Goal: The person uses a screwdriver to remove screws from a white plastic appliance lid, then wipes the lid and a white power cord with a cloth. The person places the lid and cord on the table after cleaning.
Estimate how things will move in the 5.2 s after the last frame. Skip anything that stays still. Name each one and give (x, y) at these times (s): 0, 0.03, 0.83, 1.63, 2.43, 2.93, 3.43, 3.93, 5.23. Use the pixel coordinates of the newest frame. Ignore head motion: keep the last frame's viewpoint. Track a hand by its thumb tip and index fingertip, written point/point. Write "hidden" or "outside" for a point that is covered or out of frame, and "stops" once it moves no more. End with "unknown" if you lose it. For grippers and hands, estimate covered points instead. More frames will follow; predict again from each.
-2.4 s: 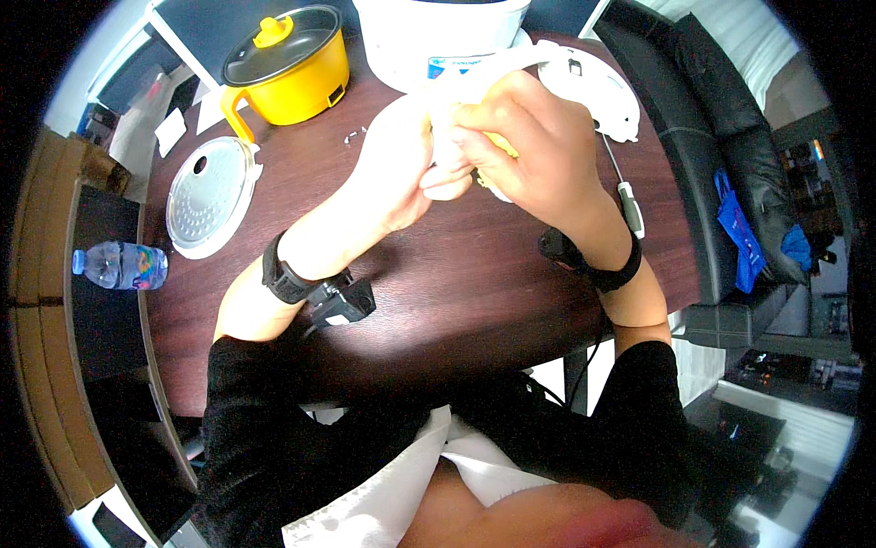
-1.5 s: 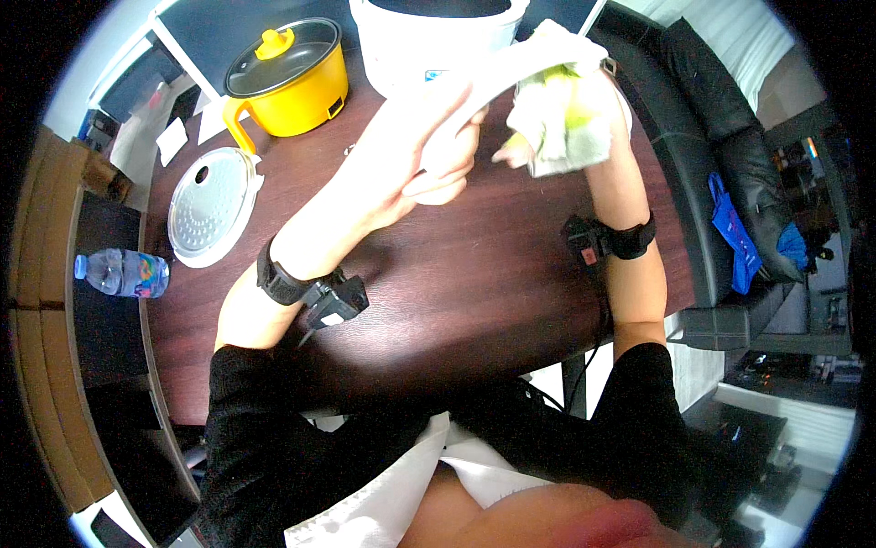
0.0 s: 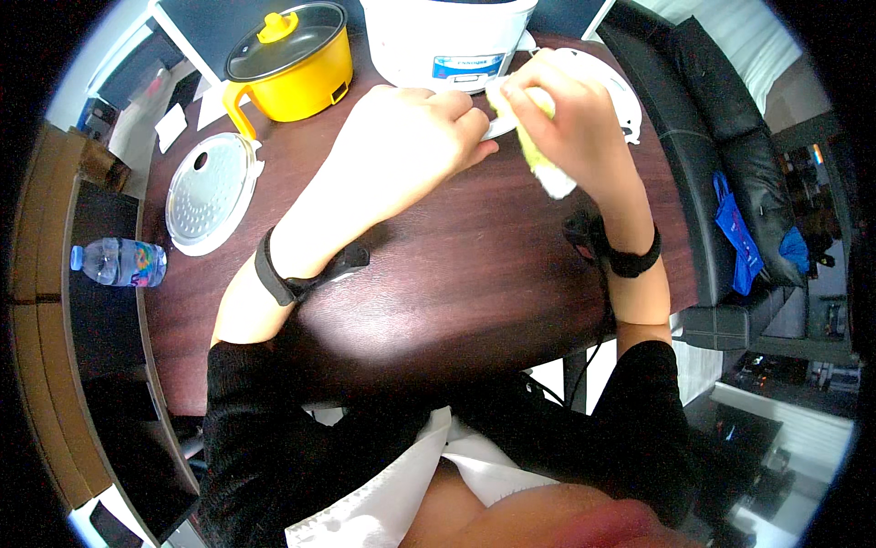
white curved plastic handle: (495, 127) (493, 130) (493, 100) (489, 108) (522, 74) (466, 120) (477, 67) (475, 105) (522, 103)
yellow and white cloth: (542, 148) (539, 156) (557, 122) (543, 134) (550, 145) (540, 209) (571, 111) (522, 137) (592, 145)
left hand: (481, 148)/(466, 130) (483, 148)/(467, 130) (488, 124)/(450, 109) (481, 133)/(453, 110) (516, 129)/(508, 86) (438, 111)/(463, 78) (434, 89)/(413, 76) (503, 146)/(502, 114) (505, 158)/(504, 155)
right hand: (510, 89)/(524, 88) (506, 96)/(520, 94) (537, 60)/(546, 56) (529, 69)/(538, 70) (524, 64)/(512, 68) (490, 186)/(483, 150) (594, 45)/(615, 38) (495, 83)/(506, 71) (621, 79)/(561, 62)

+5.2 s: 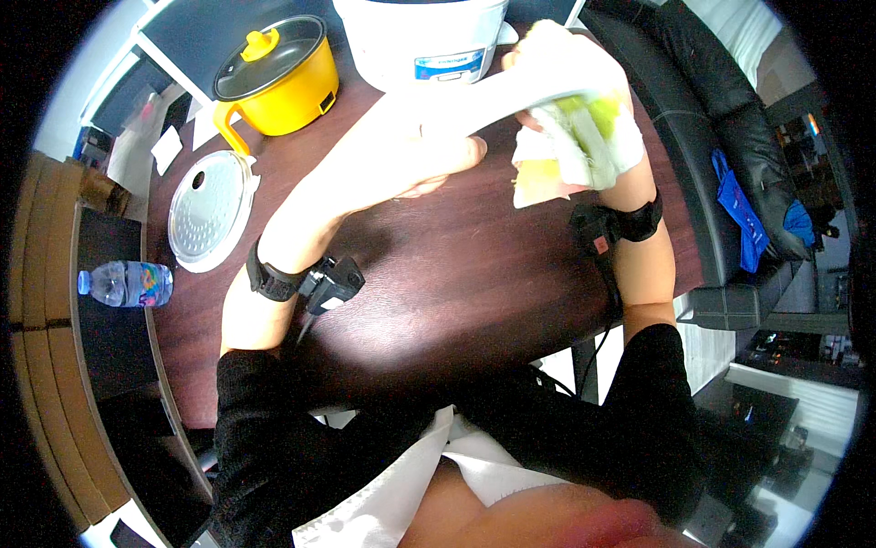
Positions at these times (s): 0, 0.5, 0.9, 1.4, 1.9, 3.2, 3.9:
white curved plastic handle: (495, 96) (488, 70) (479, 101) (458, 107) (468, 96) (395, 76) (364, 213)
yellow and white cloth: (575, 130) (603, 92) (542, 124) (510, 136) (524, 122) (476, 170) (531, 150)
left hand: (484, 152)/(483, 149) (449, 124)/(448, 103) (464, 142)/(460, 121) (457, 139)/(454, 118) (454, 133)/(449, 113) (401, 112)/(381, 88) (361, 233)/(352, 220)
right hand: (595, 61)/(535, 51) (600, 35)/(593, 29) (496, 56)/(514, 54) (478, 74)/(494, 71) (480, 72)/(498, 63) (441, 133)/(453, 125) (420, 206)/(408, 179)

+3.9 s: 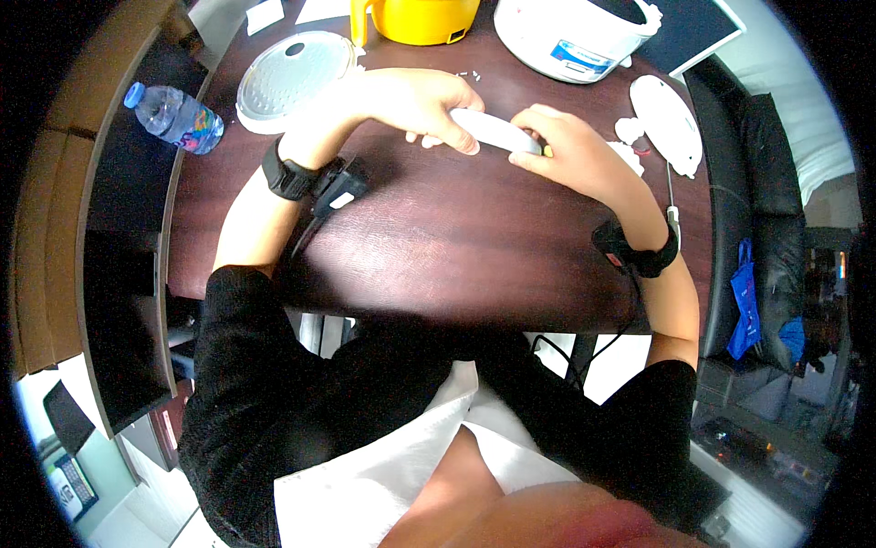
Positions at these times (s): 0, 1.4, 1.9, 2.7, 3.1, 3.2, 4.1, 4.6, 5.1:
white curved plastic handle: (495, 132) (698, 198) (731, 207) (695, 215) stops
yellow and white cloth: (623, 156) (600, 166) (600, 166) (600, 166) (586, 161) (581, 161) (595, 134) stops
small white round valve cap: (628, 130) (628, 130) (631, 130) (614, 100) (573, 80) (559, 82) (512, 95) (514, 89) (536, 74)
left hand: (464, 152)/(456, 139) (495, 142)/(466, 128) (628, 128)/(635, 108) (616, 116)/(621, 94) (578, 105)/(590, 75) (560, 106)/(574, 78) (508, 112)/(530, 88) (517, 111)/(534, 79) (530, 94)/(541, 65)
right hand: (521, 155)/(520, 129) (681, 197)/(672, 199) (721, 210)/(716, 213) (689, 219)/(700, 228) (591, 195)/(604, 146) (588, 189)/(596, 148) (529, 117)/(547, 118) (530, 98)/(541, 114) (554, 67)/(551, 101)

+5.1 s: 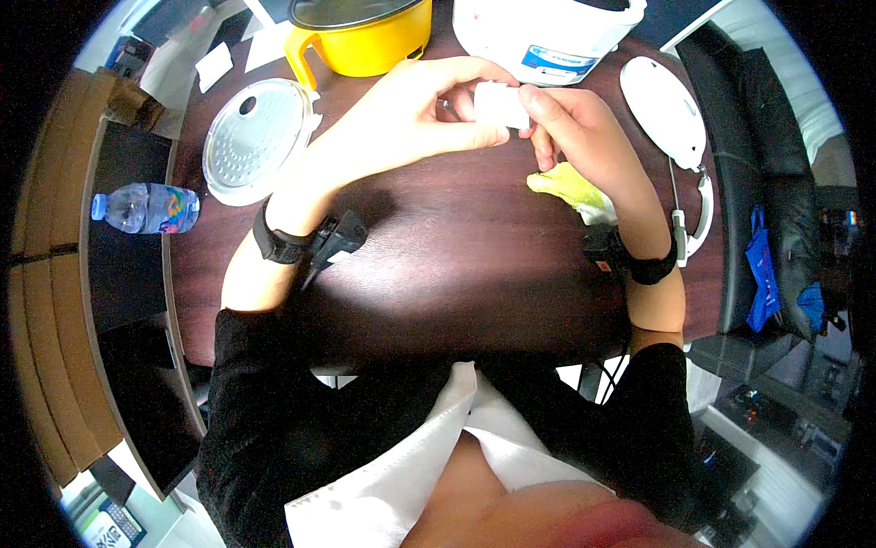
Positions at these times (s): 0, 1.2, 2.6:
small white round valve cap: (501, 105) (505, 140) (439, 145)
left hand: (495, 139)/(506, 92) (506, 159)/(527, 127) (433, 148)/(445, 126)
right hand: (520, 96)/(524, 133) (525, 161)/(540, 168) (522, 166)/(538, 165)

